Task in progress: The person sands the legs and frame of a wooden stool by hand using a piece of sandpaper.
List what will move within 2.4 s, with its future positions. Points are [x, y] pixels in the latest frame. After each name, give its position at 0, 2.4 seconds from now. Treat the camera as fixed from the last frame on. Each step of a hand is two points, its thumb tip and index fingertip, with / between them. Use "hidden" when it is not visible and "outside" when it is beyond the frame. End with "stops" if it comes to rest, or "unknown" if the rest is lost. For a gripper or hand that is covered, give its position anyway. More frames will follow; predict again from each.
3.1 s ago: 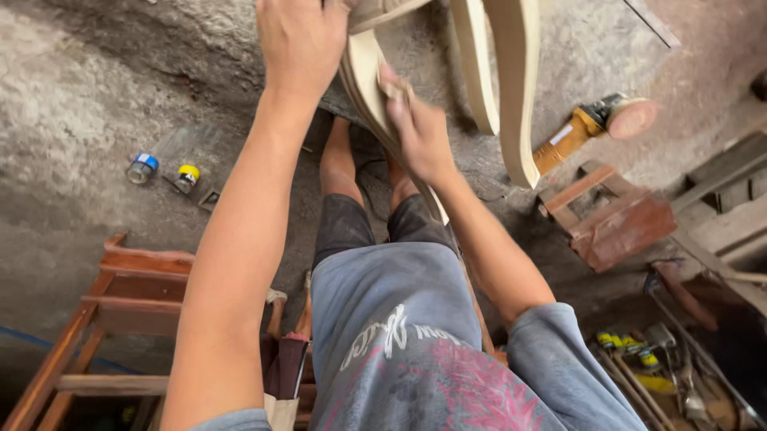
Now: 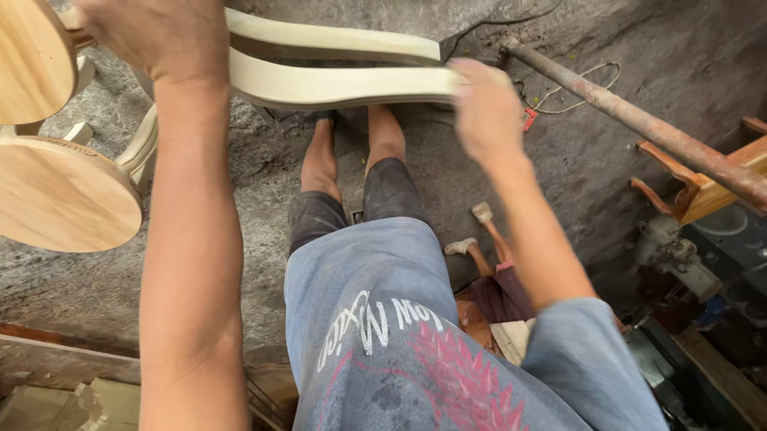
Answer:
pale wooden stool with curved legs: [258, 50] [258, 20]
piece of reddish sandpaper: [459, 81] [466, 110]
right hand: [436, 86]/[427, 61] [495, 93]/[474, 78]

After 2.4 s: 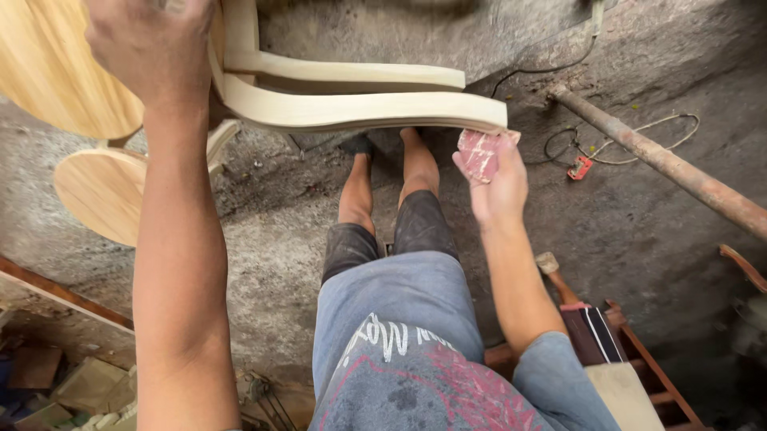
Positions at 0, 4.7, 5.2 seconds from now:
pale wooden stool with curved legs: [288, 66] [275, 66] [278, 37]
piece of reddish sandpaper: [482, 153] [319, 114] [297, 113]
left hand: outside [162, 45]/[165, 40] [117, 20]/[132, 2]
right hand: [511, 139]/[492, 124] [326, 123]/[316, 92] [336, 116]/[331, 83]

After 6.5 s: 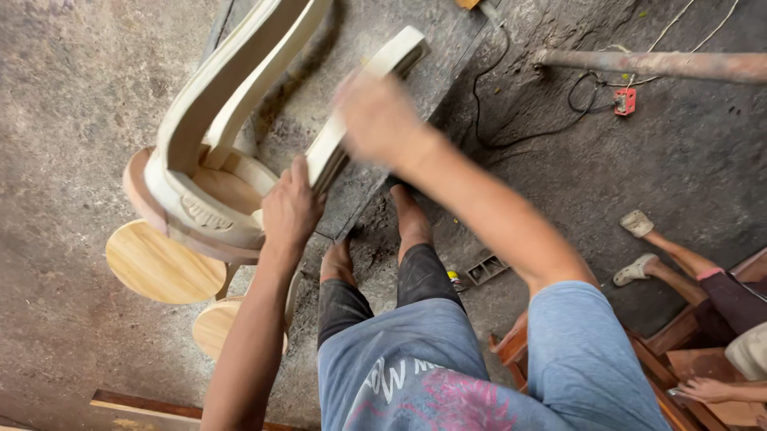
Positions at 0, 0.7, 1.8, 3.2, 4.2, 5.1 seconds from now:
pale wooden stool with curved legs: [258, 144] [286, 126] [278, 126] outside stops
piece of reddish sandpaper: [350, 98] [390, 56] [345, 133] [457, 249] [481, 148] [449, 116]
left hand: [327, 192]/[301, 155] [313, 211]/[298, 179] [320, 193]/[302, 160] [436, 240]/[429, 201] [432, 149]/[424, 139] [421, 120]/[401, 86]
right hand: [339, 125]/[342, 118] [393, 60]/[390, 54] [344, 144]/[355, 111] [473, 240]/[448, 217] [487, 108]/[469, 117] [453, 92]/[427, 62]

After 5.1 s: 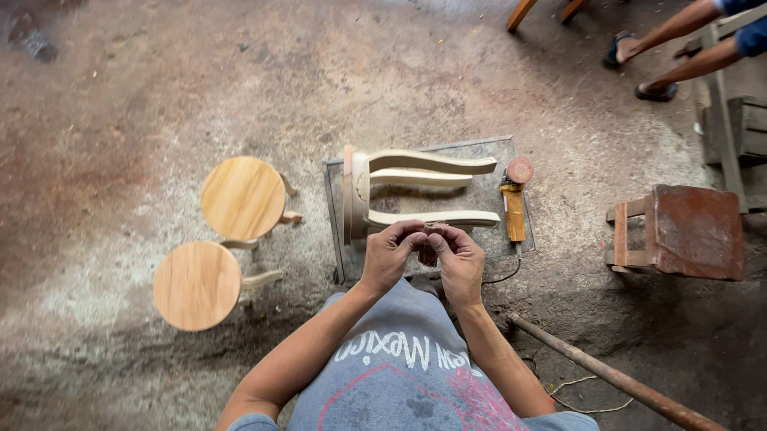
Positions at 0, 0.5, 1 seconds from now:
pale wooden stool with curved legs: [401, 192] [401, 192] [365, 219]
piece of reddish sandpaper: [427, 243] [393, 272] [407, 274]
left hand: [421, 236]/[422, 226] [385, 264]/[386, 263] [321, 258]/[294, 239]
right hand: [433, 237]/[431, 228] [387, 272]/[389, 271] [402, 265]/[403, 267]

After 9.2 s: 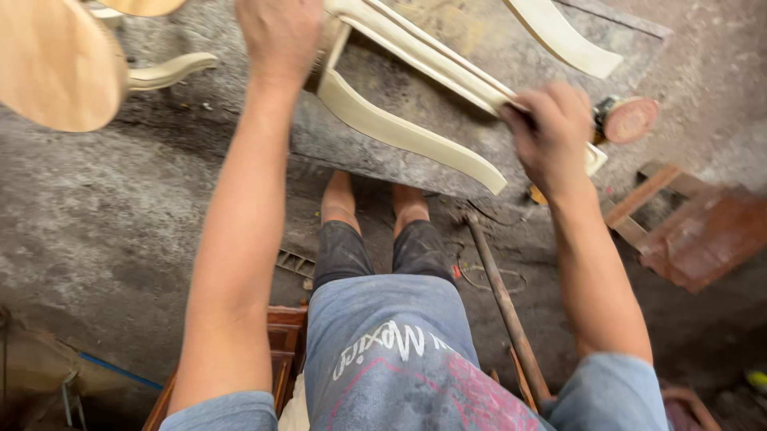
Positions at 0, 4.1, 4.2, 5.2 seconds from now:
pale wooden stool with curved legs: [395, 54] hidden [370, 46] [376, 39]
piece of reddish sandpaper: [520, 111] [289, 74] [294, 101] [458, 264]
right hand: [502, 109]/[517, 106] [284, 75]/[288, 76] [280, 113]/[281, 111] [448, 260]/[461, 248]

